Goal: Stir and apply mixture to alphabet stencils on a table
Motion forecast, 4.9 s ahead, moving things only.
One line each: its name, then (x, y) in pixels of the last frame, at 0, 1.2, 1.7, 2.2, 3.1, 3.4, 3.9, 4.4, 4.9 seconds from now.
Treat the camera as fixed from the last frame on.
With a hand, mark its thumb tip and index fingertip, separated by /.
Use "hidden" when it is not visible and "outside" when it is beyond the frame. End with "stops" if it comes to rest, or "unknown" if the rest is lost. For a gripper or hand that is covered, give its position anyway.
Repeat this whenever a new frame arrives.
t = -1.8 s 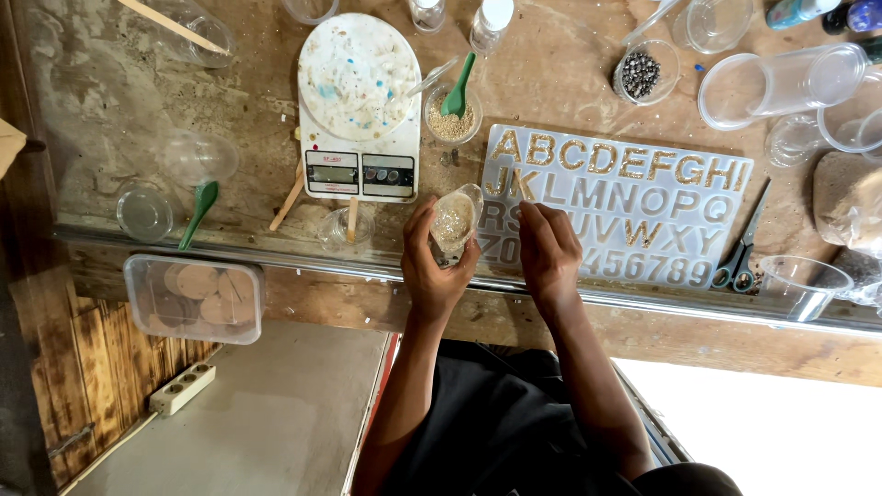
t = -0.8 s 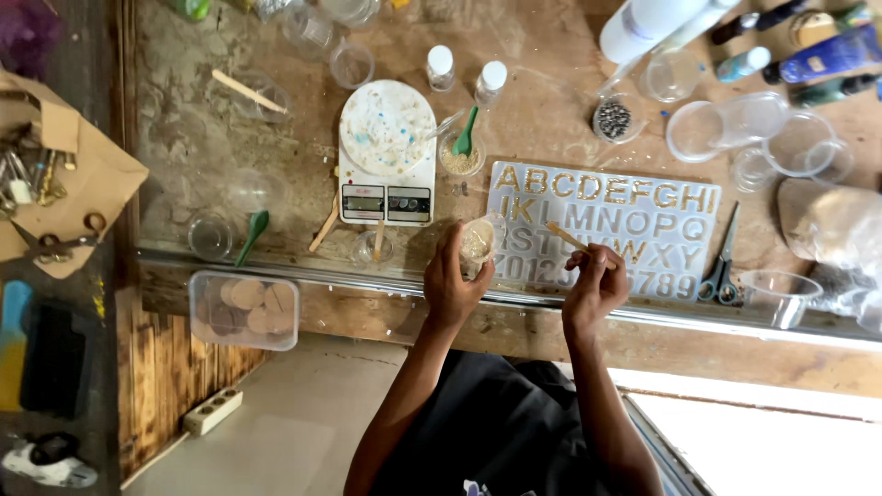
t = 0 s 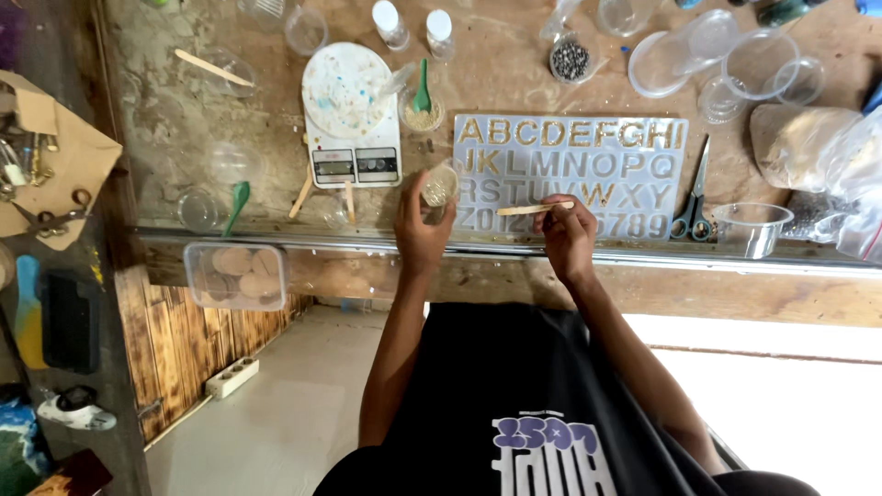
clear plastic cup of gold flake mixture: (438, 189) (463, 198) (454, 205) (432, 200) (430, 197) stops
wooden stirring stick: (532, 208) (545, 195) (484, 203) (460, 182) (460, 176) stops
left hand: (453, 199)/(426, 174) (463, 211)/(455, 179) (462, 218)/(440, 184) (448, 208)/(415, 181) stops
right hand: (556, 208)/(546, 201) (568, 201)/(559, 195) (491, 207)/(488, 189) (524, 194)/(518, 139) (518, 199)/(519, 139) (518, 197)/(509, 143) (521, 193)/(502, 138) (538, 207)/(541, 148) (522, 192)/(495, 167)

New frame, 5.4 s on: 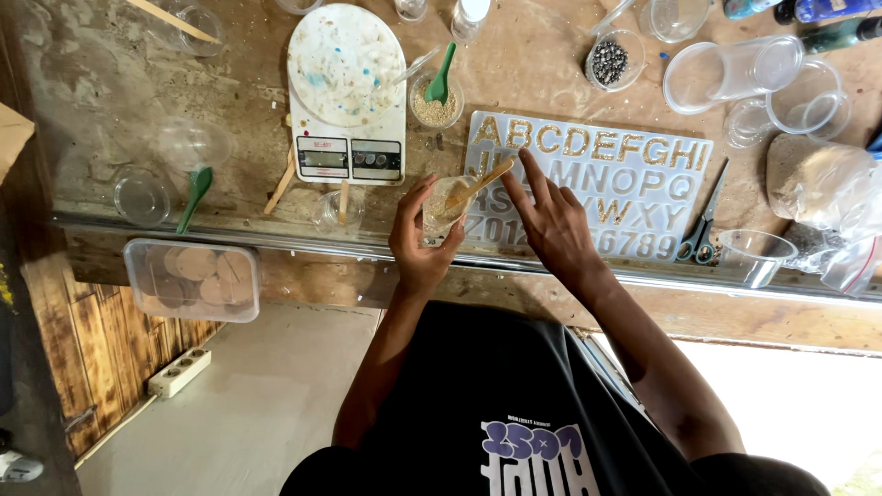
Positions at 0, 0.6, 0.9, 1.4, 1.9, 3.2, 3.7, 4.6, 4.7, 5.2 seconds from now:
clear plastic cup of gold flake mixture: (445, 205) (445, 206) (440, 199) (447, 191) (452, 197) (486, 247) (495, 244) (496, 248) (494, 247) (489, 245)
wooden stirring stick: (480, 183) (480, 184) (470, 173) (479, 165) (483, 172) (527, 262) (533, 258) (518, 264) (512, 265) (508, 269)
silicone alphabet mold: (584, 189) (567, 185) stops
left hand: (463, 216)/(428, 185) (466, 217)/(430, 187) (459, 213)/(422, 182) (465, 211)/(434, 173) (466, 217)/(437, 177) (489, 262)/(484, 224) (499, 261)/(489, 223) (495, 266)/(487, 227) stops
right hand: (542, 199)/(504, 171) (538, 209)/(507, 170) (539, 205)/(513, 161) (550, 203)/(562, 185) (549, 295)/(542, 296) (540, 260)/(528, 259) (544, 255)/(530, 257) (522, 273)/(513, 265) (518, 281)/(508, 273) (519, 282)/(506, 274)

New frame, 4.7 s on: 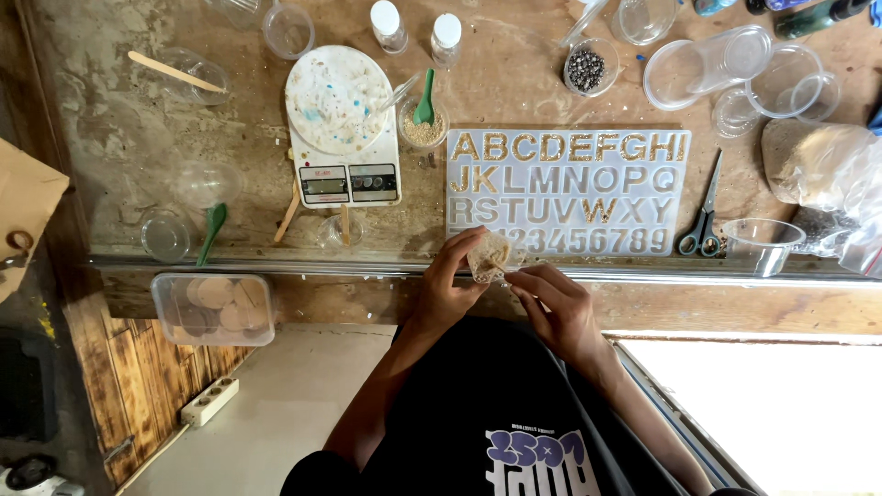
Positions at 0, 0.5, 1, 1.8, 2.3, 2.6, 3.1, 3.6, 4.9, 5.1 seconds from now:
clear plastic cup of gold flake mixture: (491, 256) (485, 255) (480, 245) (476, 241) (471, 230) (463, 224) stops
wooden stirring stick: (506, 271) (501, 275) (501, 252) (511, 241) (509, 229) (484, 235) (498, 243) (517, 224) (535, 228) (540, 226)
left hand: (495, 273)/(480, 235) (490, 271)/(475, 237) (487, 262)/(473, 225) (492, 256)/(474, 224) (483, 246)/(464, 214) (479, 238)/(455, 210) (475, 235)/(454, 211) (476, 236)/(456, 215) (457, 229)/(452, 214) (462, 233)/(450, 214)
right hand: (512, 286)/(502, 279) (512, 287)/(500, 280) (509, 273)/(497, 267) (517, 238)/(508, 237) (525, 233)/(514, 230) (508, 267)/(490, 256) (525, 279)/(508, 270) (536, 216)/(523, 219) (553, 214)/(542, 219) (560, 212)/(547, 219)

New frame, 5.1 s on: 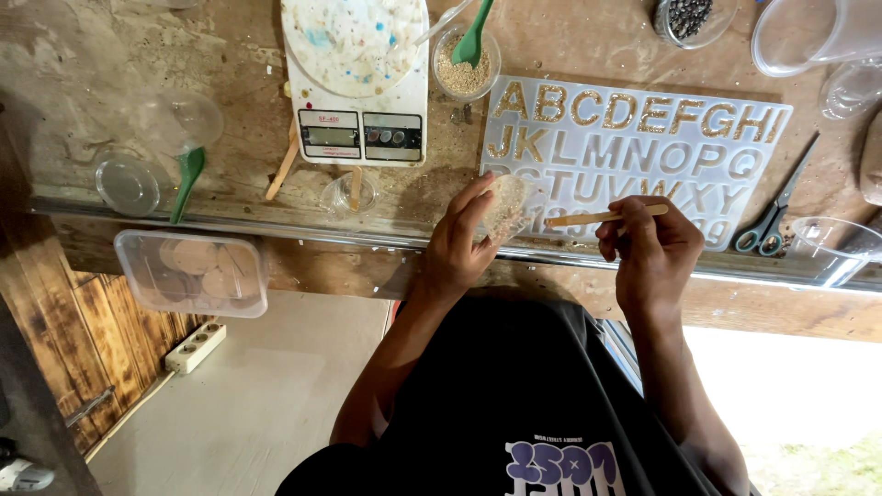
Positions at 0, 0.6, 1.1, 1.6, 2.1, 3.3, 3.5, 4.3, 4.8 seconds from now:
clear plastic cup of gold flake mixture: (503, 209) (475, 200) (478, 200) (478, 200) (477, 200) (534, 217) (543, 212) (549, 207) (534, 195)
wooden stirring stick: (601, 216) (552, 160) (546, 160) (557, 159) (548, 163) (590, 227) (597, 230) (569, 225) (597, 205)
left hand: (503, 215)/(495, 194) (487, 210)/(447, 185) (494, 209)/(453, 187) (491, 210)/(452, 187) (491, 208)/(452, 188) (532, 227)/(532, 194) (540, 222)/(542, 189) (546, 227)/(554, 188) (533, 210)/(530, 173)
right hand: (630, 203)/(611, 208) (567, 157)/(557, 158) (557, 156)/(549, 157) (571, 155)/(563, 155) (558, 166)/(551, 165) (605, 226)/(590, 223) (613, 226)/(595, 226) (597, 218)/(578, 219) (627, 200)/(606, 199)

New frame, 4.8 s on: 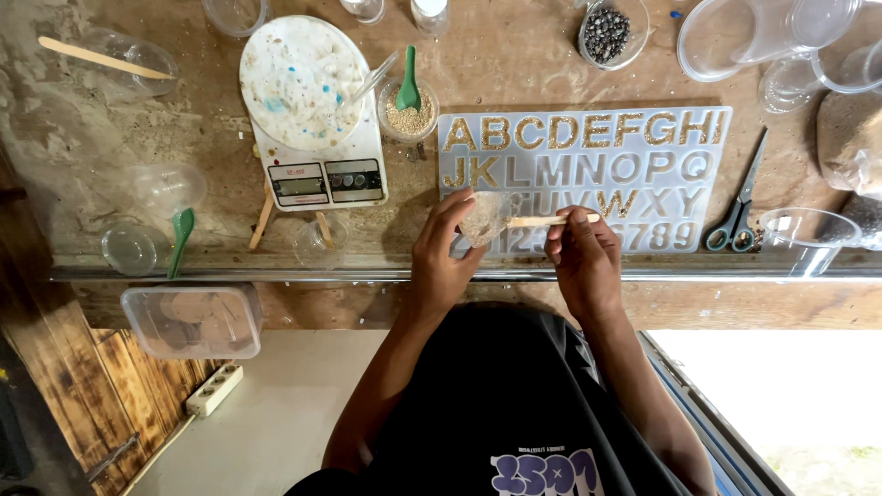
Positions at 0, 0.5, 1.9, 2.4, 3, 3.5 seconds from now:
clear plastic cup of gold flake mixture: (484, 219) (460, 208) (447, 221) (451, 221) (457, 223) (508, 234)
wooden stirring stick: (551, 220) (546, 196) (534, 197) stops
left hand: (487, 233)/(474, 200) (462, 222)/(442, 196) (448, 227)/(439, 208) (448, 227)/(439, 208) (448, 232)/(445, 211) (500, 244)/(500, 220)
right hand: (578, 213)/(559, 214) (560, 198)/(551, 196) (548, 206)/(539, 202) stops

